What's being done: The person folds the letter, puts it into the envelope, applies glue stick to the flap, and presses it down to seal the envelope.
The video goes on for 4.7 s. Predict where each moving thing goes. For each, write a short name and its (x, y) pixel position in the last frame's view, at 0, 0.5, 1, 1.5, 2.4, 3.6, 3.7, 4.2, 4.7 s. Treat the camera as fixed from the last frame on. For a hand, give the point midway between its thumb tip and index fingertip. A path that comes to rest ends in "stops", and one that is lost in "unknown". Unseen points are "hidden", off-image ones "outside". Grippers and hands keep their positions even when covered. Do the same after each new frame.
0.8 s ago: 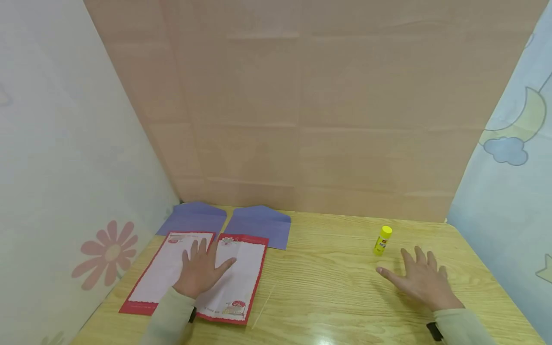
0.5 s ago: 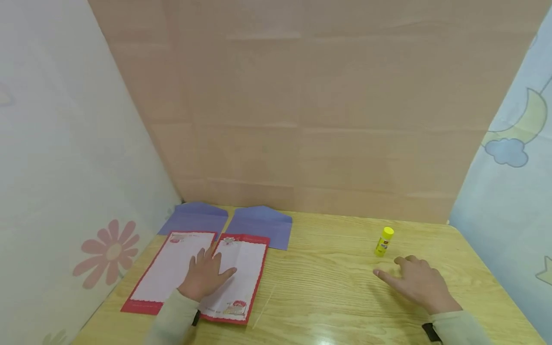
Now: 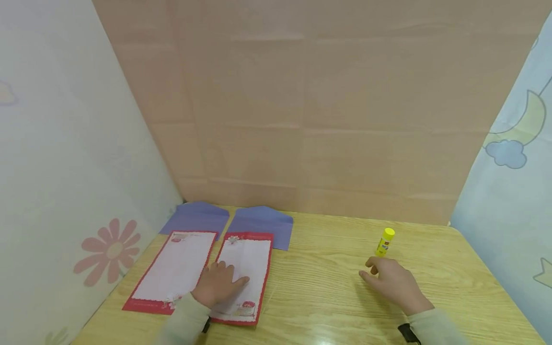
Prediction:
red-bordered letter paper: (243, 272) (270, 281) (291, 284) (301, 287) (310, 267) (317, 275) (319, 277) (318, 284) (305, 282)
left hand: (242, 284) (269, 293) (288, 298) (299, 300) (278, 257) (286, 257) (286, 258) (290, 258) (301, 260)
right hand: (368, 275) (343, 280) (329, 283) (331, 281) (345, 265) (353, 257) (353, 257) (351, 256) (334, 258)

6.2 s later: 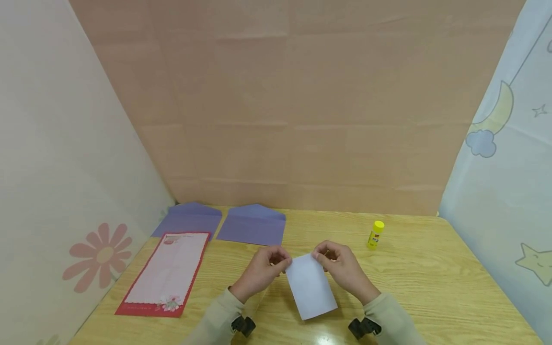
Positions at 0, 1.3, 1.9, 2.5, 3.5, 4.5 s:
red-bordered letter paper: (310, 286) (307, 281) (299, 281) (295, 280) (292, 280) (308, 285)
left hand: (296, 265) (293, 261) (294, 258) (291, 257) (288, 256) (267, 251)
right hand: (317, 258) (315, 267) (310, 273) (314, 276) (313, 274) (324, 277)

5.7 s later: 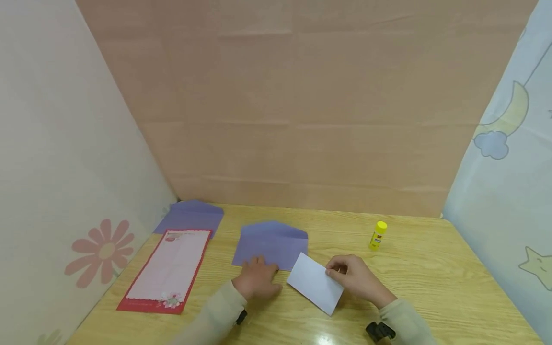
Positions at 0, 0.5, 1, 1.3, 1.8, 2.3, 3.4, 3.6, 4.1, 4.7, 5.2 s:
red-bordered letter paper: (316, 283) (320, 283) (320, 277) (321, 275) (318, 269) (311, 240) (304, 252) (309, 243) (318, 224) (321, 238) (323, 259)
purple envelope: (271, 245) (283, 264) (285, 268) (285, 268) (286, 269) (303, 277) (311, 281) (310, 271) (304, 246) (304, 250) (308, 252)
left hand: (282, 283) (296, 309) (276, 275) (275, 277) (277, 278) (283, 282) (289, 273) (283, 258) (291, 253) (285, 256) (285, 255)
right hand: (330, 276) (334, 274) (337, 270) (338, 269) (337, 264) (332, 247) (322, 267) (327, 260) (334, 245) (333, 248) (326, 256)

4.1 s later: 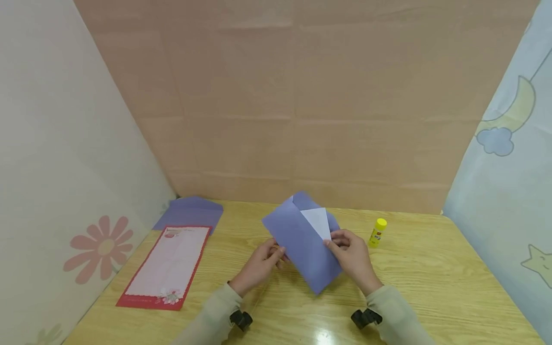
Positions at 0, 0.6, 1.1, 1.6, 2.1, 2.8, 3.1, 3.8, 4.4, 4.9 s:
red-bordered letter paper: (317, 221) (321, 235) (323, 256) hidden hidden hidden hidden hidden hidden hidden
purple envelope: (304, 243) (302, 253) (305, 256) (304, 260) (310, 260) (312, 269) (309, 264) (309, 259) (305, 262) (305, 262)
left hand: (290, 251) (285, 253) (284, 253) (287, 252) (289, 252) (280, 257) (276, 257) (275, 270) (283, 281) (284, 276)
right hand: (334, 242) (333, 246) (325, 253) (323, 254) (324, 255) (327, 253) (331, 257) (336, 273) (369, 250) (385, 237)

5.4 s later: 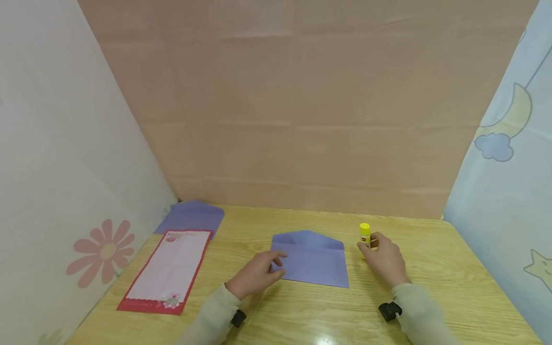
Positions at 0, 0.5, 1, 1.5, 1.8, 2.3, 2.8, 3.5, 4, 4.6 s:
yellow glue stick: (366, 240) (325, 246) (309, 257) (307, 259) (306, 261) (306, 262) (306, 262) (309, 259) (311, 251) (286, 236)
yellow glue stick cap: (365, 228) (319, 235) (300, 244) (298, 245) (297, 247) (296, 247) (295, 246) (268, 242) (254, 253) (254, 254)
left hand: (291, 267) (309, 249) (307, 246) (305, 247) (305, 249) (305, 249) (304, 248) (274, 247) (258, 258) (292, 285)
right hand: (369, 246) (329, 255) (310, 267) (309, 270) (308, 272) (308, 274) (308, 274) (309, 267) (312, 253) (287, 238)

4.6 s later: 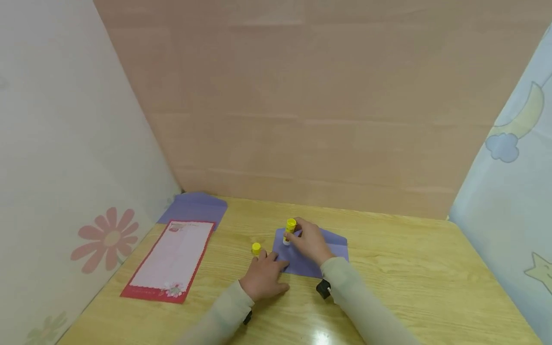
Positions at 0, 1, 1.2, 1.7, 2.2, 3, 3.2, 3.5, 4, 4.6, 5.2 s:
yellow glue stick: (289, 231) (294, 237) (301, 239) (319, 242) (336, 242) (353, 238) (350, 240) (352, 240) (341, 239) (327, 253) (310, 261)
yellow glue stick cap: (256, 248) (256, 248) (256, 248) (256, 248) (256, 248) (256, 248) (256, 248) (256, 248) (256, 247) (260, 245) (291, 244)
left hand: (293, 280) (292, 280) (292, 280) (292, 279) (292, 280) (292, 270) (291, 267) (276, 255) (258, 252) (265, 251) (294, 247)
right hand: (289, 233) (294, 242) (301, 243) (320, 244) (338, 245) (355, 240) (353, 242) (356, 242) (352, 250) (329, 256) (312, 268)

